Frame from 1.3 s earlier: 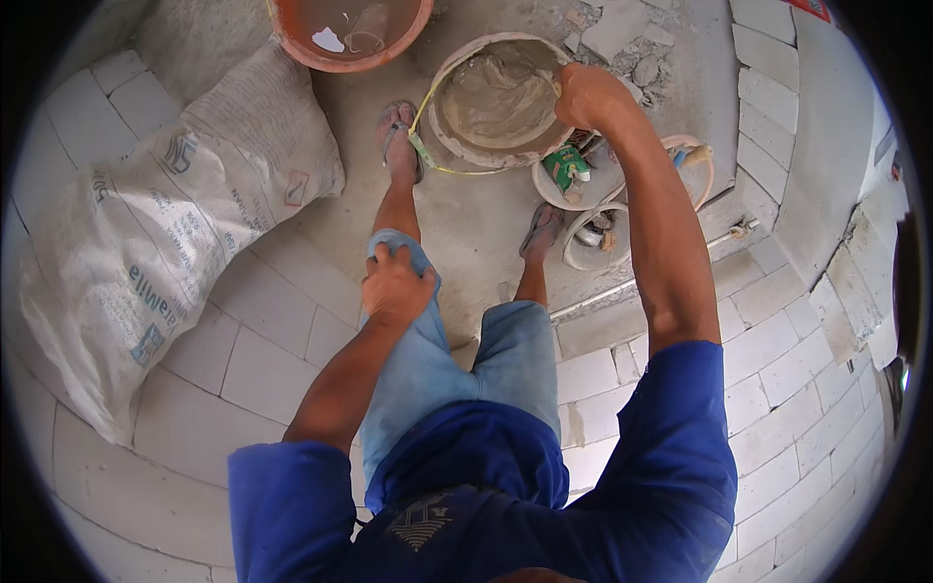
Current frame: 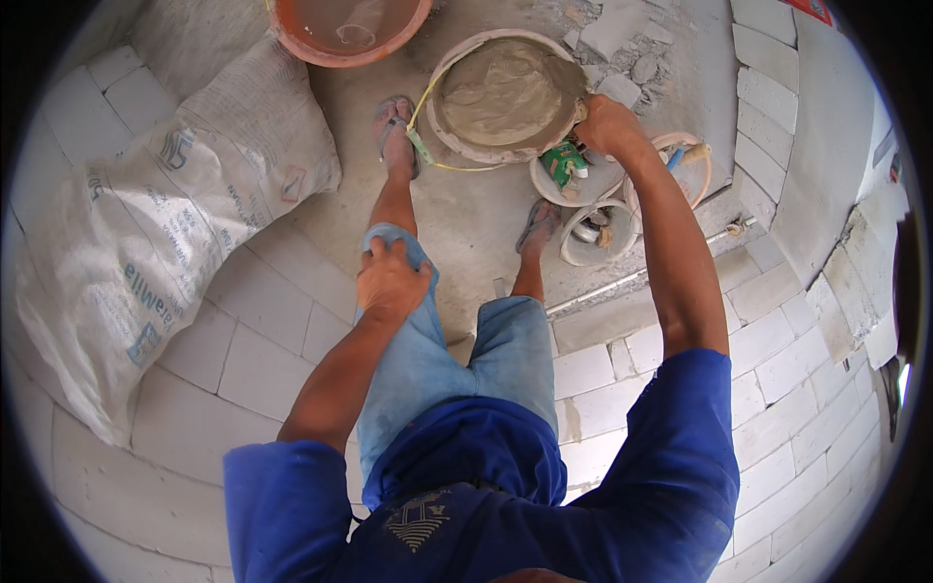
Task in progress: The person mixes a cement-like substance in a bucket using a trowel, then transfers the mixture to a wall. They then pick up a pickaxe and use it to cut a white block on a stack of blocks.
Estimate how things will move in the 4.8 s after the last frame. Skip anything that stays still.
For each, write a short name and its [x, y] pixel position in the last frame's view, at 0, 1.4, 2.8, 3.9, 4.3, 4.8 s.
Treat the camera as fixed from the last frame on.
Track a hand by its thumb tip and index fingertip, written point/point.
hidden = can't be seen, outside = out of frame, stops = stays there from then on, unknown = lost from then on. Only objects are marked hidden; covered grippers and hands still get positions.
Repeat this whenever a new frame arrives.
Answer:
wooden-handled trowel: [574, 114] [515, 157] [519, 143] [513, 187] [532, 210] [574, 227]
left hand: [424, 267]/[397, 244] [423, 267]/[396, 243] [420, 261]/[391, 235] [520, 124]/[515, 129] [521, 120]/[517, 124] [510, 119]/[504, 122]
right hand: [584, 125]/[586, 113] [514, 153]/[515, 166] [539, 152]/[515, 156] [500, 241]/[518, 205] [529, 275]/[541, 235] [562, 287]/[560, 266]

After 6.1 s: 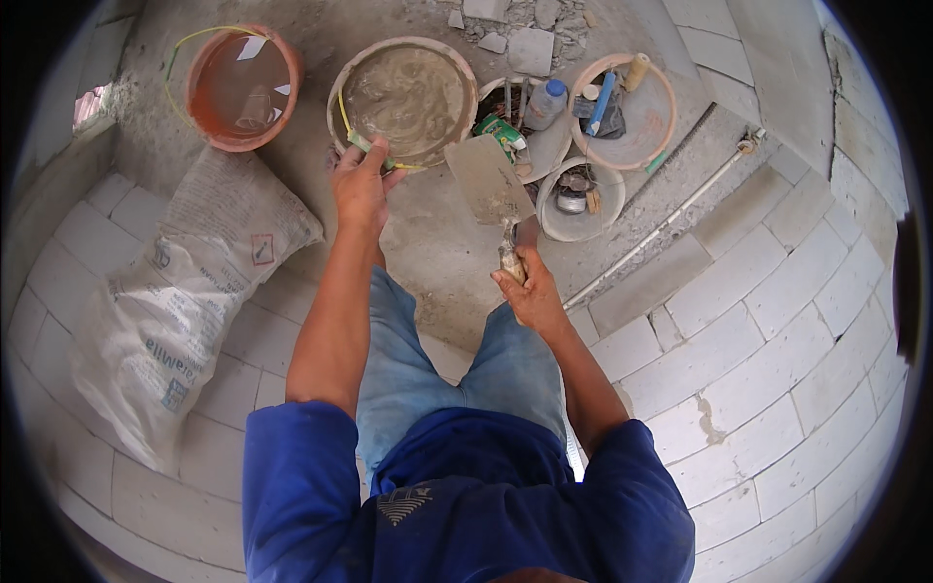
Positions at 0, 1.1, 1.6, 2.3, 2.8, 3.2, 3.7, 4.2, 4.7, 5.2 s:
wooden-handled trowel: [499, 204] [481, 130] [494, 156] [468, 210] [474, 124] [485, 199] [477, 170] [449, 108] [474, 91] [429, 55]
left hand: [380, 136]/[383, 141] [366, 230]/[344, 217] [392, 302]/[360, 276] [386, 297]/[358, 276] stops
right hand: [495, 274]/[509, 253] [498, 176]/[508, 153] [501, 195]/[514, 176] [474, 223]/[464, 229] [466, 140]/[473, 145] [487, 213]/[477, 220] [476, 178]/[465, 186] [443, 145]/[461, 129] [491, 129]/[505, 114] [437, 92]/[453, 72]

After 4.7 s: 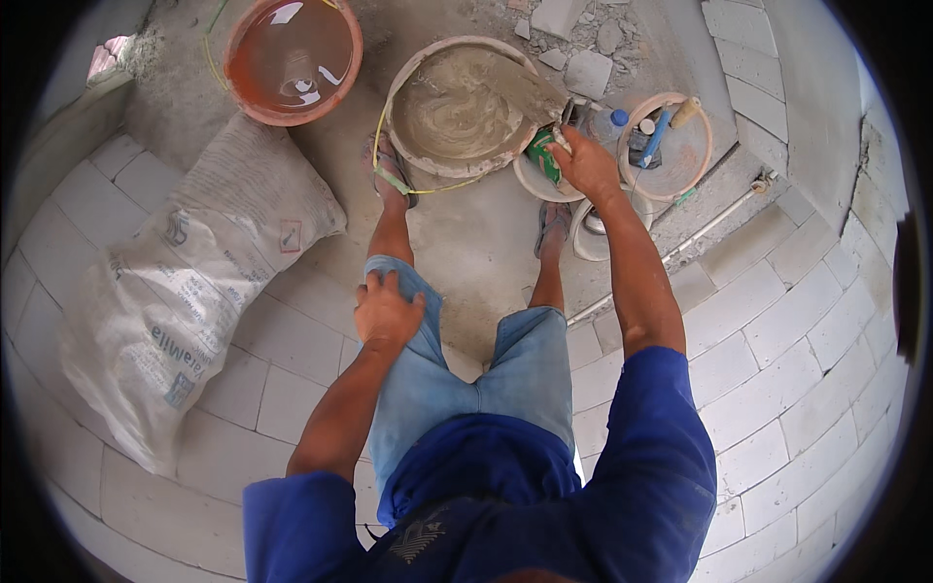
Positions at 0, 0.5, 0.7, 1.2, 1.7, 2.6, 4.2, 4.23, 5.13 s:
wooden-handled trowel: [536, 105] [502, 61] [510, 66] [463, 32] [484, 58] [546, 201] [434, 128] [429, 135] [413, 184]
right hand: [550, 145]/[562, 132] [506, 100]/[520, 82] [501, 103]/[519, 91] [505, 71]/[497, 49] [505, 112]/[514, 85] [518, 240]/[522, 236] [451, 109]/[422, 117] [441, 116]/[412, 124] [431, 162]/[412, 180]

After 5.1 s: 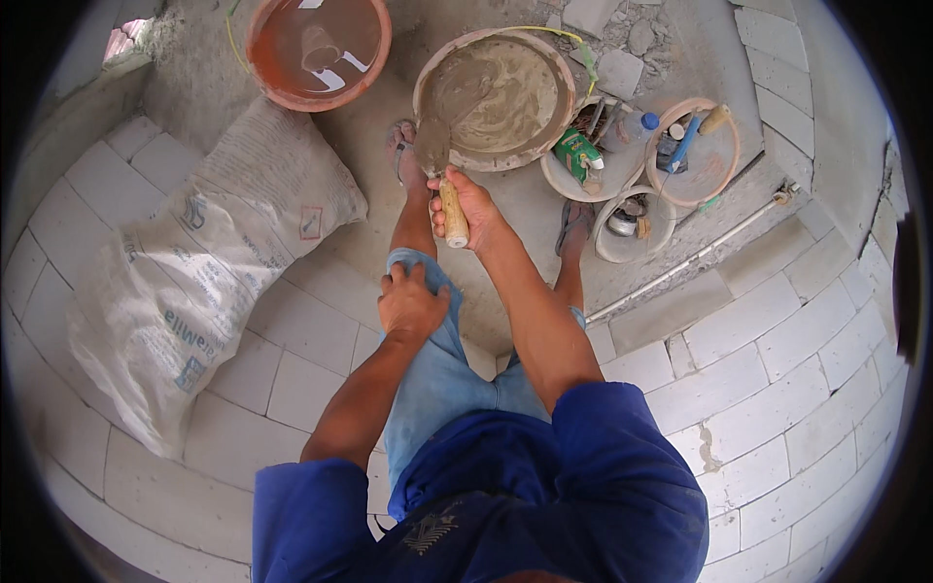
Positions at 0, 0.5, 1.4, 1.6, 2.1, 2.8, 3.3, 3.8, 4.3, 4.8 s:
wooden-handled trowel: [440, 175] [440, 186] [577, 135] [563, 138] [551, 145] [545, 149] [524, 167] [488, 175] [492, 180] [447, 153]
right hand: [460, 153]/[439, 171] [437, 224]/[454, 218] [580, 190]/[596, 169] [566, 181]/[582, 169] [543, 185]/[566, 181] [518, 188]/[542, 177] [507, 182]/[518, 186] [480, 177]/[487, 183] [483, 175]/[487, 183] [451, 154]/[449, 166]

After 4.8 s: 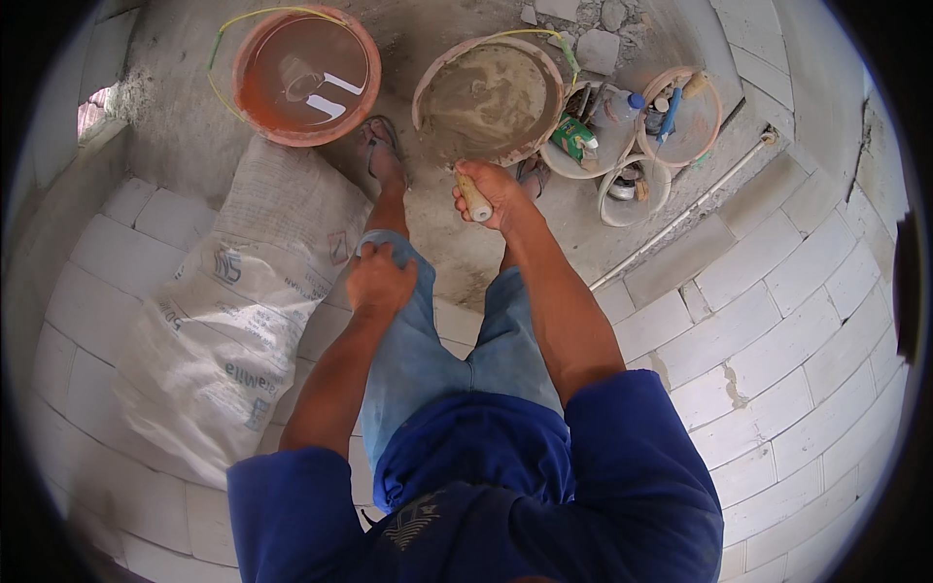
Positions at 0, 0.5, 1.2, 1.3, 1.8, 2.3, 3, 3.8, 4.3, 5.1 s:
wooden-handled trowel: [455, 165] [491, 143] [509, 119] [510, 123] [480, 121] [514, 140] [481, 113] [467, 115] [534, 133] [498, 124]
right hand: [459, 165]/[459, 176] [499, 135]/[486, 145] [498, 175]/[513, 140] [510, 179]/[520, 144] [496, 177]/[496, 136] [498, 175]/[505, 153] [493, 171]/[497, 135] [481, 156]/[485, 131] [520, 162]/[515, 146] [528, 131]/[501, 124]

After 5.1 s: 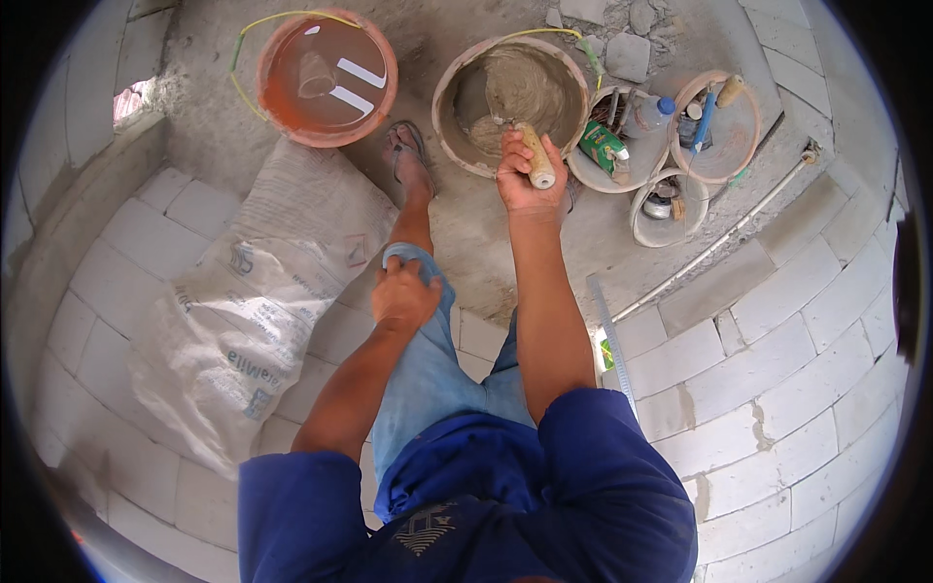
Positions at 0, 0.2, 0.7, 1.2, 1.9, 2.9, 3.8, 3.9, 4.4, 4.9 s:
wooden-handled trowel: [516, 128] [540, 154] [543, 153] [526, 154] [544, 130] [513, 176] [501, 297] [510, 302] [548, 345] [393, 392]
bucket of mortar with yellow-green handle: [510, 106] [510, 106] [510, 106] [510, 106] [510, 106] [505, 101] [566, 249] [580, 257] [622, 301] [483, 355]
left hand: [436, 283]/[415, 265] [436, 283]/[415, 266] [436, 282]/[415, 264] [436, 280]/[416, 263] [433, 278]/[414, 263] [438, 264]/[416, 252] [639, 284]/[637, 267] [654, 293]/[650, 280] [686, 358]/[676, 341] [586, 450]/[581, 393]
right hand: [549, 136]/[520, 129] [569, 160]/[549, 154] [539, 197]/[548, 162] [531, 204]/[532, 164] [543, 200]/[546, 157] [524, 114]/[534, 122] [590, 272]/[571, 265] [600, 281]/[581, 269] [635, 329]/[606, 313] [506, 424]/[478, 372]

